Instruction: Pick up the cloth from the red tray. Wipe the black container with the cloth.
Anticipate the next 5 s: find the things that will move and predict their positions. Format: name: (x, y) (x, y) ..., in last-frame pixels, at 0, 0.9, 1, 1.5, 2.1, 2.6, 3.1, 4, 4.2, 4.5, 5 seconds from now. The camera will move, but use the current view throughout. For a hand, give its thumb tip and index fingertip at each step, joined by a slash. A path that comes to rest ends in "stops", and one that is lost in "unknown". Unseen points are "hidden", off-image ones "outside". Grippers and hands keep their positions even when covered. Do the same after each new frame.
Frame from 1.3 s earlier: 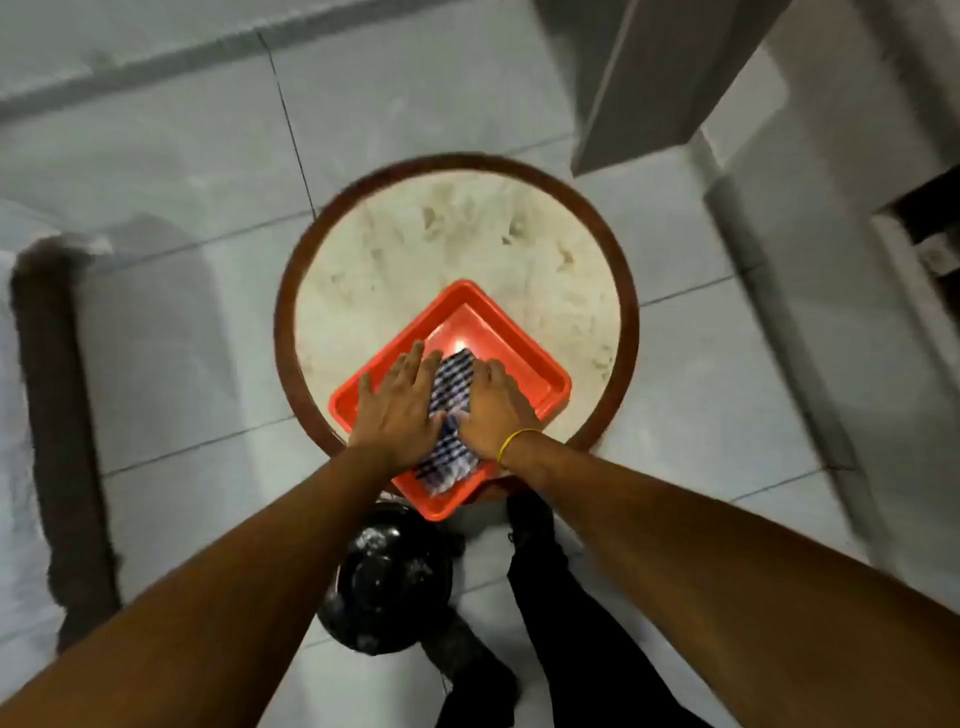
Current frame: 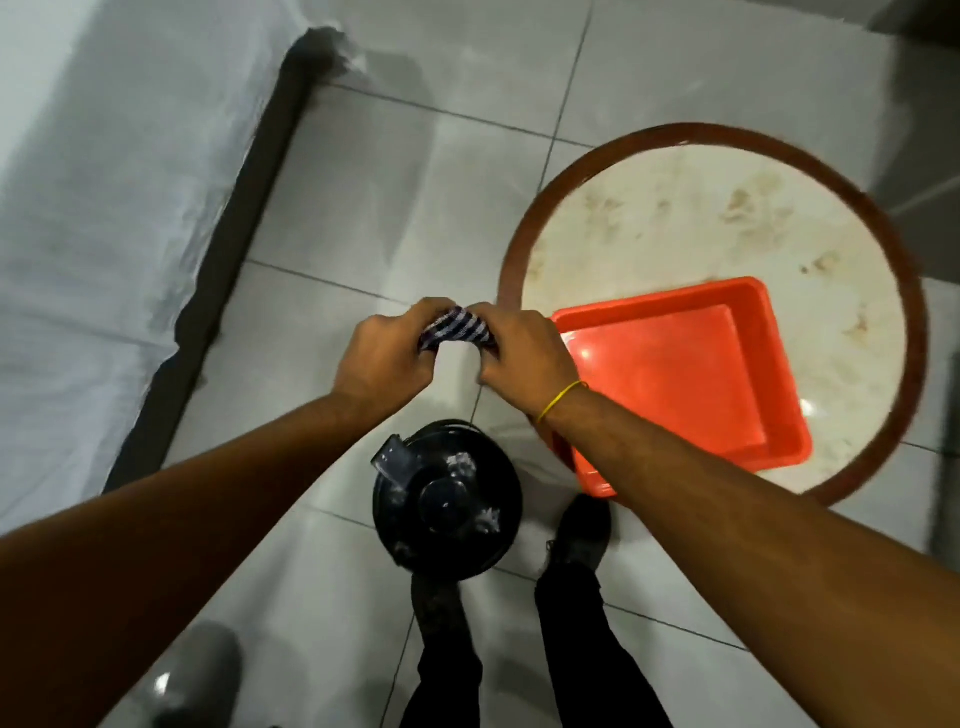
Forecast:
blue and white checkered cloth: (456, 327) (445, 464) (446, 463) (464, 470) (478, 484) (471, 541) (470, 541) (431, 563) (409, 544) (401, 536) (394, 530)
left hand: (426, 345)/(445, 302) (407, 429)/(406, 451) (414, 425)/(409, 449) (400, 440)/(390, 451) (403, 442)/(393, 461) (404, 444)/(397, 463) (402, 440)/(399, 456) (403, 442)/(401, 460) (408, 441)/(403, 460) (416, 447)/(417, 459) (422, 446)/(412, 460)
right hand: (489, 354)/(463, 316) (405, 488)/(410, 448) (407, 487)/(414, 447) (426, 476)/(445, 438) (442, 476)/(472, 444) (460, 510)/(506, 511) (490, 574)/(454, 588) (414, 593)/(383, 568) (376, 550)/(372, 513) (366, 530)/(374, 499) (363, 551)/(367, 498)

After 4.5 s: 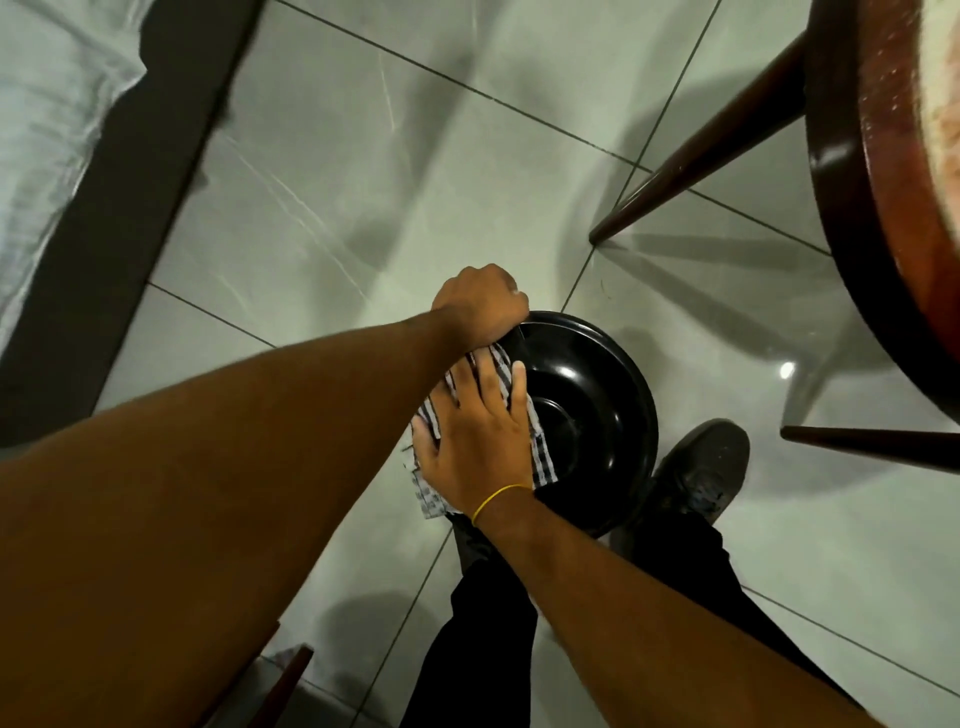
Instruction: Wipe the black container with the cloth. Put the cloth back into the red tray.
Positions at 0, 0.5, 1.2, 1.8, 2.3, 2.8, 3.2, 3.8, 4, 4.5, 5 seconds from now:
blue and white checkered cloth: (477, 432) (465, 420) (497, 455) (575, 492) (631, 378) (545, 427) (536, 412) (588, 370) (600, 373) (728, 193) hidden
left hand: (516, 299)/(512, 321) (523, 301)/(503, 321) (503, 316)/(488, 333) (486, 323)/(475, 334) (474, 327)/(466, 341) (466, 327)/(464, 345) (476, 326)/(475, 343) (524, 287)/(511, 259) (594, 343)/(605, 272) (694, 200)/(668, 172) unknown
right hand: (423, 413)/(440, 369) (414, 444)/(428, 366) (475, 507)/(440, 436) (581, 537)/(514, 508) (603, 378)/(681, 344) (533, 474)/(489, 435) (513, 449)/(481, 395) (603, 353)/(650, 282) (620, 357)/(639, 298) (774, 235)/(757, 195) unknown

